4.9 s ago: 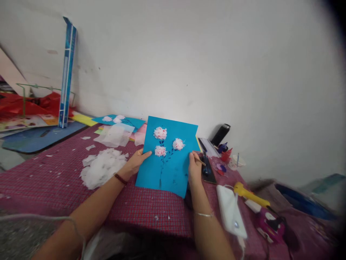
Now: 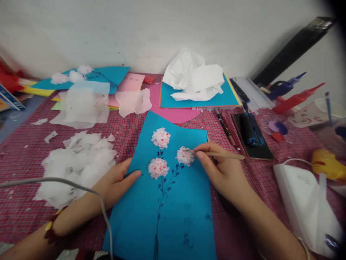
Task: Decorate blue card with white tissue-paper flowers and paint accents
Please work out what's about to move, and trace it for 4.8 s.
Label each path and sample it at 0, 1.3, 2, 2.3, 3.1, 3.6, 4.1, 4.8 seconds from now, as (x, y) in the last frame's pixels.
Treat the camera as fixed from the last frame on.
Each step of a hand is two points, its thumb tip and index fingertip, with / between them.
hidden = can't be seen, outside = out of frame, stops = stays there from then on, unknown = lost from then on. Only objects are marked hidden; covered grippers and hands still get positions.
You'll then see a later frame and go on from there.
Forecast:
blue card with tissue flowers: (165, 184) (166, 196) (166, 202) (166, 200) (171, 193) (174, 189) (175, 183) (169, 198)
wooden paintbrush: (215, 154) (195, 158) (188, 162) (190, 158) (238, 136) (254, 136) (244, 134) (256, 126)
left hand: (143, 171)/(149, 159) (146, 177)/(147, 178) (144, 171)/(135, 182) (144, 172)/(137, 183) (149, 184)/(152, 174) (149, 185)/(154, 172) (147, 182)/(150, 175) (142, 183)/(138, 186)
right hand: (199, 153)/(195, 153) (191, 155)/(178, 151) (176, 159)/(167, 155) (181, 156)/(172, 152) (238, 129)/(226, 134) (254, 126)/(244, 134) (245, 123)/(233, 131) (265, 119)/(249, 120)

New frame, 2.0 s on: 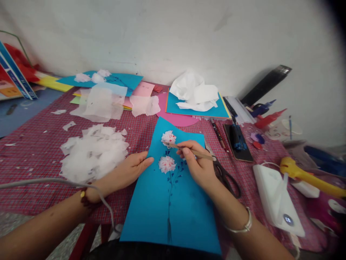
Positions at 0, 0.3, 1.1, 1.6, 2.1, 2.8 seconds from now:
blue card with tissue flowers: (172, 183) (172, 183) (175, 179) (177, 176) (178, 171) (174, 181)
wooden paintbrush: (192, 152) (194, 149) (228, 135) (238, 135) (232, 134) (240, 131)
left hand: (156, 158)/(147, 168) (156, 160)/(148, 169) (159, 169)/(160, 164) (159, 169)/(161, 162) (157, 167)/(158, 164) (153, 168)/(149, 171)
right hand: (183, 149)/(175, 146) (187, 146)/(180, 145) (228, 129)/(220, 133) (238, 128)/(231, 134) (233, 127)/(225, 132) (245, 126)/(236, 127)

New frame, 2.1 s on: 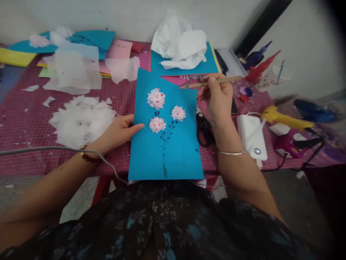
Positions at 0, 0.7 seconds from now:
blue card with tissue flowers: (166, 129) (162, 136)
wooden paintbrush: (212, 82) (222, 79)
left hand: (145, 126)/(147, 126) (142, 127)/(139, 132)
right hand: (212, 73)/(206, 82) (226, 71)/(218, 76)

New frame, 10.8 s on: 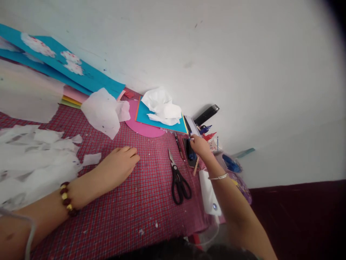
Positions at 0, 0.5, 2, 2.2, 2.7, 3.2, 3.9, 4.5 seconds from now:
plain blue card sheet: (161, 118) (161, 118) (161, 118) (161, 118) (162, 117) (177, 111) (206, 100) (208, 115)
blue utility knife: (191, 150) hidden (192, 129) stops
left hand: (133, 163)/(135, 166) (135, 162)/(136, 163) (126, 165)/(138, 165) (126, 165)/(137, 165) (127, 165)/(137, 165) (129, 164)/(137, 166) (133, 162)/(137, 166) (148, 163)/(151, 146)
right hand: (191, 141)/(191, 138) (191, 150)/(195, 144) (187, 134)/(186, 132) (186, 134)/(186, 132) (188, 125)/(185, 129) unknown

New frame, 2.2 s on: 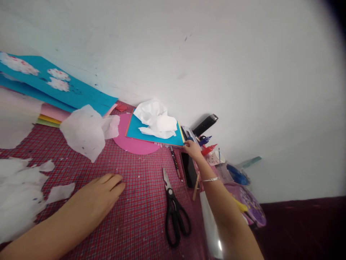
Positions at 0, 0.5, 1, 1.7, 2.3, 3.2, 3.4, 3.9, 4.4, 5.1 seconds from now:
plain blue card sheet: (155, 131) (156, 130) (172, 124) (202, 113) (200, 135) (150, 201) (155, 197) (145, 240) outside (135, 240)
black scissors: (172, 206) (172, 206) (172, 206) (172, 206) (172, 206) (172, 206) (172, 206) (172, 200) (172, 194) (197, 146)
left hand: (108, 194)/(123, 192) (109, 193)/(123, 192) (112, 192)/(122, 193) (116, 190)/(122, 193) (131, 195)/(138, 169) (111, 238)/outside (136, 228)/(146, 229) outside/(126, 229) outside/(107, 231) (114, 230)/(122, 205)
right hand: (184, 147)/(183, 144) (185, 137)/(182, 141) unknown

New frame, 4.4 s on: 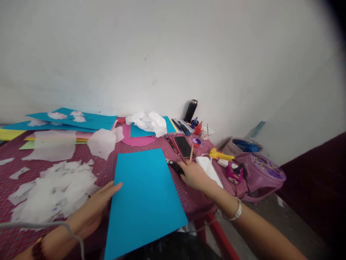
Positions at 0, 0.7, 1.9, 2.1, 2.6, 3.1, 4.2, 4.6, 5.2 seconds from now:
plain blue card sheet: (145, 195) (148, 181) (147, 182) (147, 182) (150, 184) (150, 178) stops
black scissors: (175, 166) (183, 128) (173, 126) stops
left hand: (128, 185)/(131, 180) (134, 176)/(137, 171) (125, 176)/(124, 167) (127, 181)/(129, 166) (133, 188)/(137, 183) (129, 193)/(138, 183) (130, 133)/(132, 136) unknown
right hand: (182, 173)/(180, 166) (185, 134)/(187, 130) (171, 166)/(167, 161) (169, 179)/(163, 171) (162, 167)/(158, 161) (165, 156)/(163, 156) (163, 161)/(158, 162) stops

